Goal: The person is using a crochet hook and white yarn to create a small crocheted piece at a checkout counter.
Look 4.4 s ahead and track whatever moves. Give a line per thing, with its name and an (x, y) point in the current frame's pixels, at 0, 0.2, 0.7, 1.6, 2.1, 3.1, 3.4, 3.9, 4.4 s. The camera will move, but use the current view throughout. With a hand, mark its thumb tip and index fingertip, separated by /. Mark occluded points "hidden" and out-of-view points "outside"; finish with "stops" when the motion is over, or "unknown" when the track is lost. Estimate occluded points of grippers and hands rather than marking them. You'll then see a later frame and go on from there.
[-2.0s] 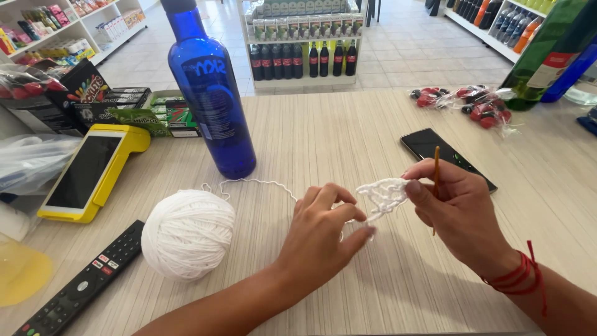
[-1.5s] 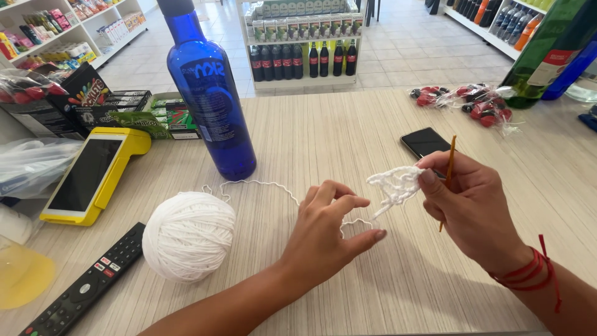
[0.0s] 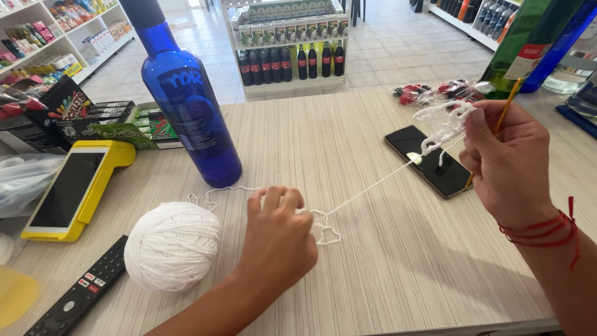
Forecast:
orange crochet hook: (495, 131) (500, 130) (423, 176) (406, 196) (425, 177) (413, 196) (405, 197) (413, 197) (426, 181)
small white crocheted piece: (446, 124) (449, 118) (373, 177) (365, 192) (386, 168) (374, 200) (372, 209) (367, 208) (384, 190)
loose white yarn strand: (321, 222) (308, 221) (333, 206) (332, 231) (357, 241) (345, 243) (345, 246) (344, 245) (350, 244)
left hand: (299, 233)/(302, 234) (281, 230)/(283, 233) (322, 232)/(335, 199) (361, 229)/(357, 236) (360, 244)/(352, 255) (358, 228)/(355, 234) (361, 237)/(357, 233) (357, 232)/(354, 229) (357, 238)/(350, 241)
right hand: (470, 110)/(474, 115) (476, 107)/(479, 111) (394, 171)/(387, 168) (376, 194)/(377, 198) (396, 170)/(398, 177) (388, 194)/(377, 201) (382, 196)/(383, 213) (377, 204)/(379, 213) (395, 179)/(394, 178)

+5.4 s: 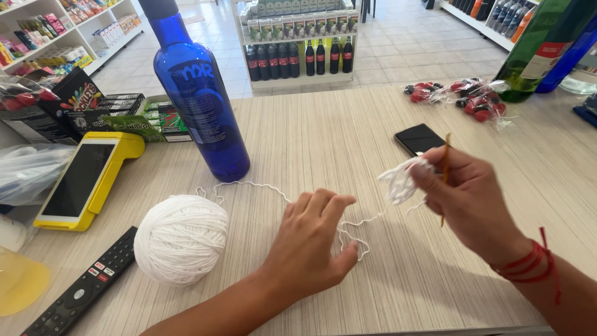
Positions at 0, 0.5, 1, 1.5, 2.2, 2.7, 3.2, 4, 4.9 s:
orange crochet hook: (445, 177) (420, 195) (453, 166) (483, 149) (421, 203) (451, 178) (470, 164) (470, 163) (437, 184)
small white crocheted piece: (402, 180) (380, 205) (417, 170) (445, 145) (387, 216) (416, 183) (433, 168) (431, 165) (403, 190)
loose white yarn strand: (353, 235) (356, 248) (359, 236) (354, 237) (352, 232) (355, 239) (354, 236) (314, 222) (353, 235)
left hand: (356, 246)/(354, 204) (374, 240)/(362, 239) (363, 246)/(350, 255) (333, 247)/(328, 256) (373, 245)/(367, 208) (366, 241)/(359, 244) (351, 244)/(342, 250) (260, 215)/(264, 211) (353, 233)/(344, 242)
right hand: (415, 174)/(414, 171) (389, 194)/(386, 202) (426, 151)/(425, 159) (460, 126)/(465, 136) (391, 200)/(387, 207) (425, 167)/(421, 169) (445, 147)/(439, 151) (445, 146)/(438, 152) (408, 175)/(403, 179)

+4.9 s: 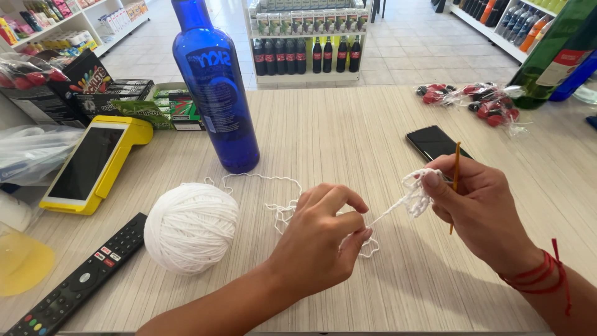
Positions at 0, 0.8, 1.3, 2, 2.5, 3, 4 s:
orange crochet hook: (454, 186) (474, 169) (468, 173) (439, 201) (428, 208) (454, 179) (449, 184)
small white crocheted piece: (418, 190) (437, 168) (434, 171) (400, 204) (395, 218) (424, 181) (419, 183)
loose white yarn strand: (367, 233) (353, 231) (343, 228) (291, 213) (367, 241) (362, 235) (349, 232)
left hand: (367, 231)/(357, 240) (333, 234)/(330, 230) (294, 218)/(302, 207) (377, 238)/(375, 227) (371, 228)/(370, 224) (358, 224)/(357, 234) (322, 217)/(339, 193)
right hand: (425, 175)/(419, 180) (446, 153)/(442, 158) (441, 159)/(436, 166) (405, 200)/(398, 198) (394, 216)/(388, 215) (424, 176)/(422, 175) (420, 183)/(417, 181)

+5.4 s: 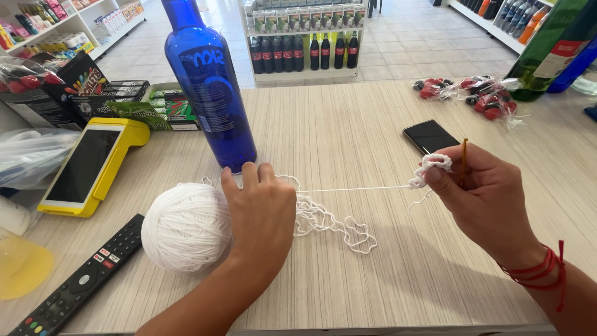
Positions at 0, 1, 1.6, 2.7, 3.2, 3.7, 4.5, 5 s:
orange crochet hook: (462, 175) (428, 198) (427, 202) (448, 184) (459, 176) (475, 163) (440, 185) (429, 201)
small white crocheted piece: (428, 169) (392, 199) (391, 201) (411, 179) (423, 170) (437, 155) (403, 182) (391, 198)
loose white yarn strand: (319, 217) (286, 210) (286, 210) (338, 224) (350, 229) (342, 225) (351, 232) (341, 228)
left hand: (264, 198)/(272, 199) (386, 246)/(370, 211) (389, 241)/(375, 218) (366, 227)/(357, 237) (341, 230)/(331, 238) (317, 218)/(314, 224) (352, 221)/(348, 197) (366, 229)/(362, 233)
right hand: (426, 172)/(427, 165) (390, 203)/(391, 196) (390, 207)/(389, 197) (407, 185)/(408, 179) (415, 175)/(417, 168) (429, 160)/(434, 153) (401, 189)/(400, 180) (389, 204)/(388, 203)

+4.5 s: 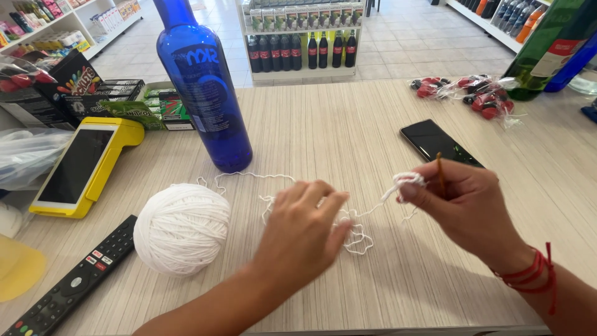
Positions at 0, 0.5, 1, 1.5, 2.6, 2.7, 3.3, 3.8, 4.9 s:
orange crochet hook: (442, 187) (431, 202) (445, 188) (446, 186) (416, 213) (414, 213) (432, 196) (441, 185) (454, 180)
small white crocheted piece: (405, 183) (393, 199) (408, 183) (407, 181) (381, 216) (381, 217) (398, 197) (407, 182) (418, 177)
loose white yarn strand: (353, 233) (343, 230) (356, 233) (331, 222) (280, 210) (280, 210) (347, 235) (355, 239) (336, 231)
left hand: (353, 222)/(350, 199) (368, 231)/(365, 235) (352, 231)/(347, 233) (295, 214)/(304, 208) (376, 238)/(373, 208) (374, 240)/(374, 213) (367, 233)/(363, 234) (354, 239)/(350, 242) (303, 232)/(310, 227)
right hand: (403, 190)/(403, 181) (391, 205)/(390, 204) (408, 186)/(403, 182) (408, 184)/(404, 179) (379, 220)/(377, 225) (379, 221)/(377, 228) (398, 197)/(392, 199) (406, 183)/(403, 183) (419, 172)/(412, 173)

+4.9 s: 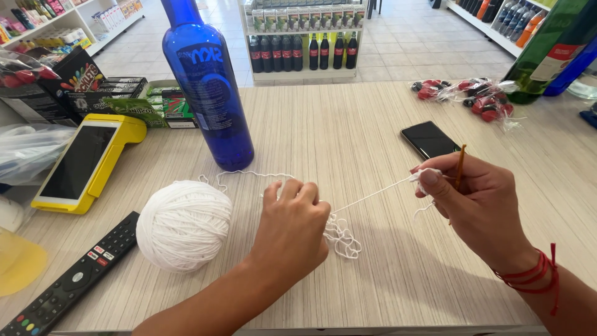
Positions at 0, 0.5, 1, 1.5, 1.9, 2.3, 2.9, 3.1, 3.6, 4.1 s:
orange crochet hook: (458, 181) (444, 185) (413, 214) (419, 214) (419, 213) (419, 211) (422, 206) (422, 202) (424, 199) (421, 203)
small white crocheted piece: (423, 178) (412, 183) (383, 223) (377, 217) (374, 218) (382, 218) (386, 212) (387, 208) (389, 205) (385, 210)
loose white yarn strand: (339, 231) (334, 230) (289, 210) (331, 227) (327, 223) (309, 215) (302, 213) (300, 213) (301, 216) (335, 238)
left hand: (306, 231)/(313, 226) (313, 223)/(327, 191) (378, 235)/(377, 211) (346, 200)/(344, 211) (326, 186)/(326, 195) (283, 150)/(284, 163) (176, 123)/(184, 130) (139, 122)/(150, 131) (269, 160)/(266, 141) (323, 213)/(329, 239)
right hand: (423, 173)/(416, 174) (413, 183)/(408, 181) (382, 223)/(380, 224) (383, 221)/(383, 225) (382, 220)/(385, 226) (384, 217)/(386, 224) (388, 212)/(390, 218) (391, 209)/(392, 214) (392, 205)/(392, 210) (389, 210)/(390, 216)

